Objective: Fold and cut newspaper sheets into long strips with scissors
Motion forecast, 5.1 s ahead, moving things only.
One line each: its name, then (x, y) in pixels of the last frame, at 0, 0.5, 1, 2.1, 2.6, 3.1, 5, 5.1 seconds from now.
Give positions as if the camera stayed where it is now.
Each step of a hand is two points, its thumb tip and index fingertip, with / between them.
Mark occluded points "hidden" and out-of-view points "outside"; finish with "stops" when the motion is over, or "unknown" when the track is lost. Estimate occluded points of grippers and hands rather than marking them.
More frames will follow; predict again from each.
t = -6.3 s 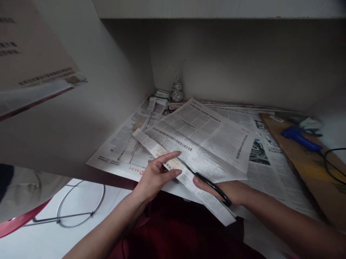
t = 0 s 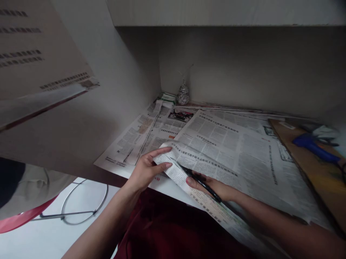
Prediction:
black-handled scissors: hidden (194, 179) hidden (191, 179) (190, 177) (190, 178) (219, 140) (217, 137)
large newspaper sheet: (230, 158) (231, 157) (232, 157) (231, 156) (231, 156) (232, 157) (240, 161) (240, 161)
long folded newspaper strip: (208, 206) (208, 206) (207, 207) (209, 210) (208, 211) (206, 212) (193, 168) (195, 163)
left hand: (173, 164)/(171, 149) (173, 166)/(172, 149) (175, 167)/(173, 150) (171, 167)/(172, 151) (172, 169)/(174, 153) (172, 172)/(174, 150) (190, 86)/(192, 94) unknown

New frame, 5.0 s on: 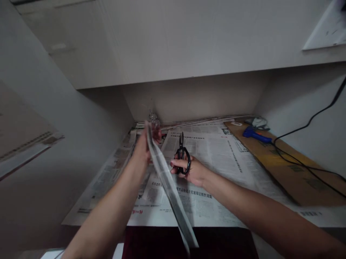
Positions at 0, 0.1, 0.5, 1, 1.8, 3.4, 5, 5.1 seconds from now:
black-handled scissors: (182, 153) (181, 151) (180, 153) (185, 152) (191, 146) (183, 153) (183, 156) (183, 155)
long folded newspaper strip: (169, 186) (170, 180) (173, 163) (160, 140) (174, 131) (162, 126) (166, 131) (165, 131)
right hand: (170, 161)/(175, 160) (170, 156)/(175, 157) (171, 162)/(176, 159) (175, 160)/(182, 155) (180, 150)/(187, 149) (184, 146)/(176, 159) (182, 148)/(176, 165) (183, 147)/(177, 164)

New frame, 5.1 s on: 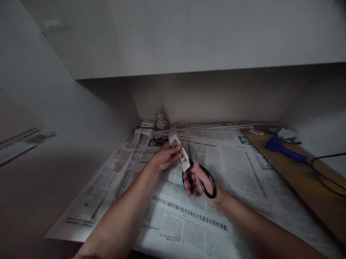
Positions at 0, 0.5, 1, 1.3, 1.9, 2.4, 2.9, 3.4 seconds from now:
long folded newspaper strip: (173, 135) (171, 137) (172, 136) (171, 137) (173, 137) (172, 137) (171, 137) (178, 145)
left hand: (184, 147)/(180, 145) (177, 139)/(179, 140) (176, 140)/(177, 140) (177, 140)/(176, 140) (181, 144)/(178, 142) (180, 142)/(178, 141) (174, 137)/(178, 138) (184, 145)/(184, 144)
right hand: (195, 160)/(184, 179) (188, 164)/(189, 182) (189, 165)/(183, 183) (190, 164)/(184, 184) (195, 161)/(188, 182) (195, 161)/(192, 180) (192, 162)/(190, 181) (198, 158)/(189, 179)

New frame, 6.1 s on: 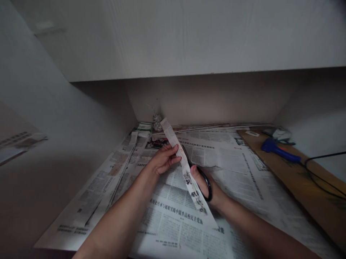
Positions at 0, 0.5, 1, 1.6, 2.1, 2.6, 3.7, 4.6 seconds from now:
long folded newspaper strip: (184, 165) (181, 167) (189, 177) (189, 191) (191, 189) (194, 194) (189, 201) (177, 214)
left hand: (181, 147)/(179, 146) (177, 144)/(178, 145) (185, 150)/(182, 149) (184, 149)/(183, 151) (186, 151)/(183, 151) (187, 152)/(186, 152) (189, 153)/(188, 155) (190, 156)/(189, 157)

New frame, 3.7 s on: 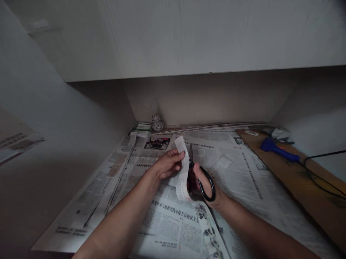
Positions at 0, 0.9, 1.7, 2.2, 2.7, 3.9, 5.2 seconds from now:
black-handled scissors: (195, 170) (195, 171) (194, 170) (211, 155) (208, 155) (202, 159) (316, 190)
long folded newspaper strip: (188, 201) (176, 215) (163, 219) (189, 186) (142, 113) (109, 178) (109, 178)
left hand: (187, 153)/(187, 155) (189, 155)/(188, 157) (188, 155)/(187, 156) (164, 135)/(165, 138) (112, 97)/(115, 95) unknown
right hand: (193, 162)/(186, 184) (194, 162)/(186, 183) (197, 162)/(187, 179) (207, 150)/(202, 162) (204, 150)/(200, 160) (195, 156)/(196, 164) (321, 199)/(322, 194)

